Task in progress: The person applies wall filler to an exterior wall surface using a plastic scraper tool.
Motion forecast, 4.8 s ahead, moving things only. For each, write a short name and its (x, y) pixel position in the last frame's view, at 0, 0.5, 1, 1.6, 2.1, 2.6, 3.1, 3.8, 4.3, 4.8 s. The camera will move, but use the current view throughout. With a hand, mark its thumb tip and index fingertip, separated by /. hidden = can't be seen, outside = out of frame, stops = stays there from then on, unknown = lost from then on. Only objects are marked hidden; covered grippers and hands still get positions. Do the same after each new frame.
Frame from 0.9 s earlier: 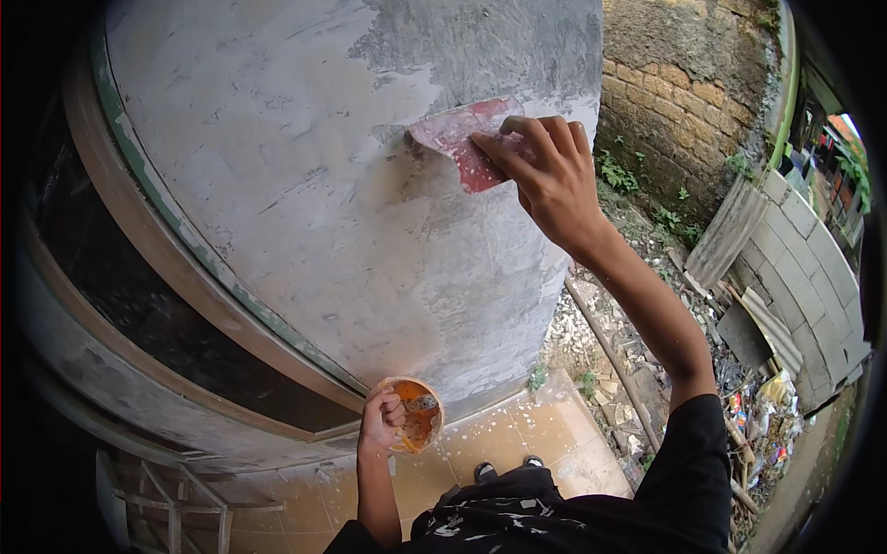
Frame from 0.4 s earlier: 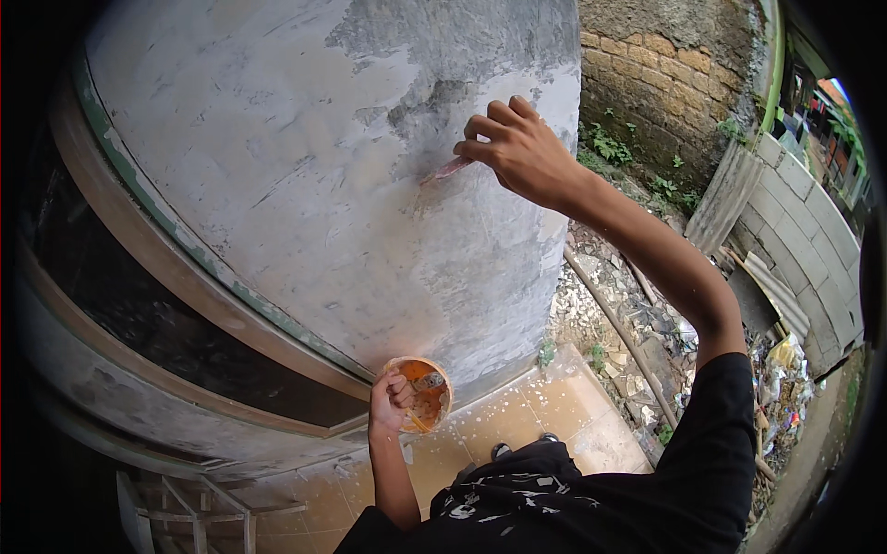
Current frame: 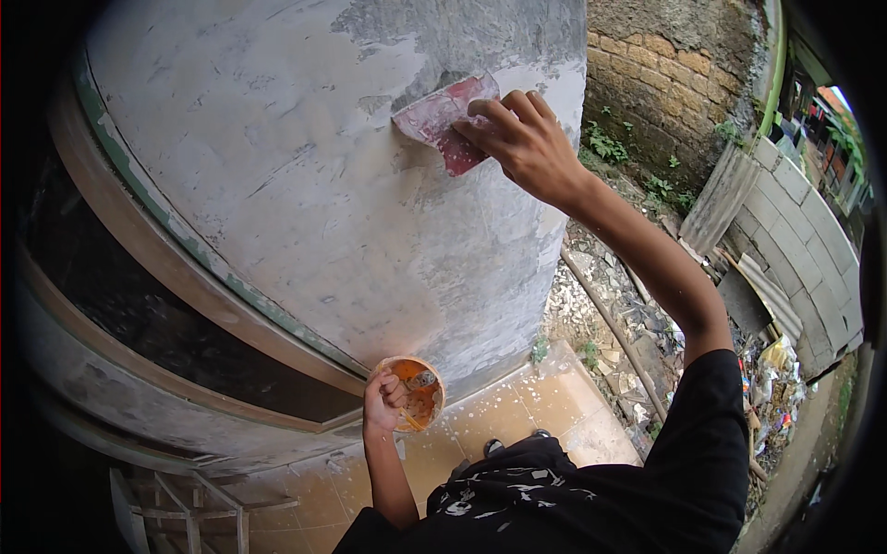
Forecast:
red plastic scraper: (450, 122) (459, 111) (480, 150) (482, 112) (461, 88) (481, 88) (526, 67) (486, 95) (480, 110) (480, 105)
right hand: (484, 144)/(463, 126) (496, 126)/(470, 111) (511, 169)/(487, 147) (530, 127)/(502, 99) (499, 107)/(470, 79) (513, 105)/(501, 48) (544, 88)/(538, 51) (516, 120)/(493, 91) (518, 111)/(497, 103) (507, 121)/(488, 98)

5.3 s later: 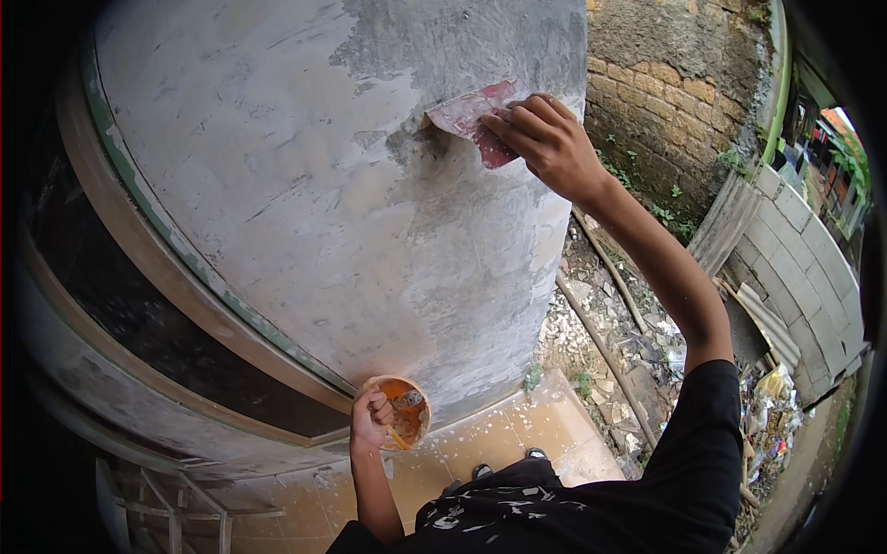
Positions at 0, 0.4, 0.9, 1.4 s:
red plastic scraper: (478, 120) (470, 156) (447, 145) (458, 159)
small orange filler bucket: (395, 413) (412, 409) (419, 409) (411, 416)
left hand: (377, 391)/(372, 396) (393, 387)/(390, 390) (400, 387)/(394, 391) (392, 395)/(386, 399)
right hand: (509, 142)/(488, 120) (508, 160)/(482, 146) (473, 175)/(449, 144) (490, 157)/(468, 151)

